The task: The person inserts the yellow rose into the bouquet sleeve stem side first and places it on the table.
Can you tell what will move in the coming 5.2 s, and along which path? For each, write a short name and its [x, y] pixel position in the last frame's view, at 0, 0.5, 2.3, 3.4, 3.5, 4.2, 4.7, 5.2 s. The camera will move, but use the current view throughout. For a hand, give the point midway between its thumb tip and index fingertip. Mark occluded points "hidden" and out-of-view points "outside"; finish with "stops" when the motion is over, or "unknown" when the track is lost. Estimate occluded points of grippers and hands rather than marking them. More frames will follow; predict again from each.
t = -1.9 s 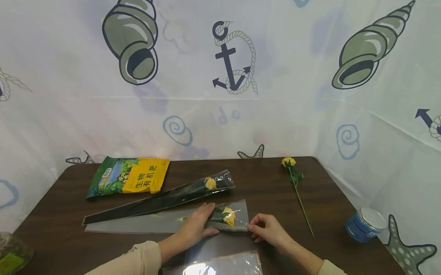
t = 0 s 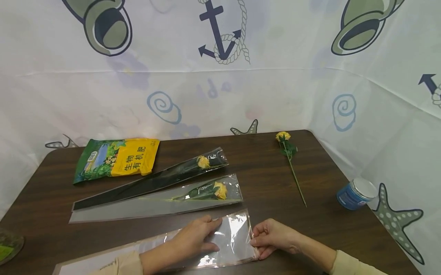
pale pink bouquet sleeve: [165, 244] [172, 247] [181, 243] [178, 242] [179, 242] [182, 238] stops
single yellow rose: [290, 162] [290, 162] hidden [285, 159] [284, 160] [270, 184] [258, 194] [258, 195]
left hand: [216, 234] [231, 230] [231, 220] [233, 221] [233, 220] [238, 209] [240, 211] [241, 213]

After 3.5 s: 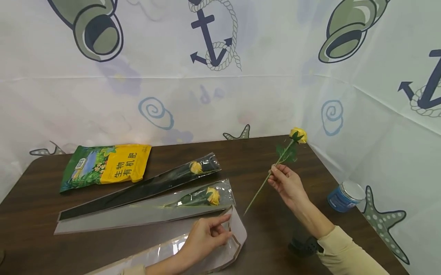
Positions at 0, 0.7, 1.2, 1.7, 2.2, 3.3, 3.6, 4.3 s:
pale pink bouquet sleeve: [172, 250] [176, 246] [178, 249] [178, 247] [178, 248] [180, 247] [182, 247] [184, 246]
single yellow rose: [277, 163] [263, 188] [252, 198] [252, 199] [250, 207] [244, 213] [244, 217] [239, 222]
left hand: [228, 225] [232, 214] [234, 216] [235, 218] [234, 215] [235, 219] [234, 214] [235, 214]
right hand: [267, 168] [246, 198] [245, 196] [247, 193] [243, 202] [246, 196] [246, 198] [249, 192]

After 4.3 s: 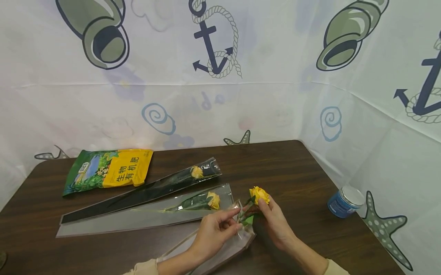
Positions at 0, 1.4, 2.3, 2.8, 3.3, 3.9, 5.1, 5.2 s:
pale pink bouquet sleeve: [184, 249] [185, 247] [179, 246] [177, 244] [173, 240] [173, 242] [173, 250] [173, 251]
single yellow rose: [239, 225] [234, 231] [233, 231] [232, 233] [231, 233] [228, 236] [223, 235] [223, 235]
left hand: [236, 217] [234, 210] [234, 211] [235, 211] [235, 213] [236, 213] [210, 238] [210, 239]
right hand: [249, 196] [246, 204] [246, 205] [246, 209] [248, 207] [244, 213] [243, 222] [242, 224]

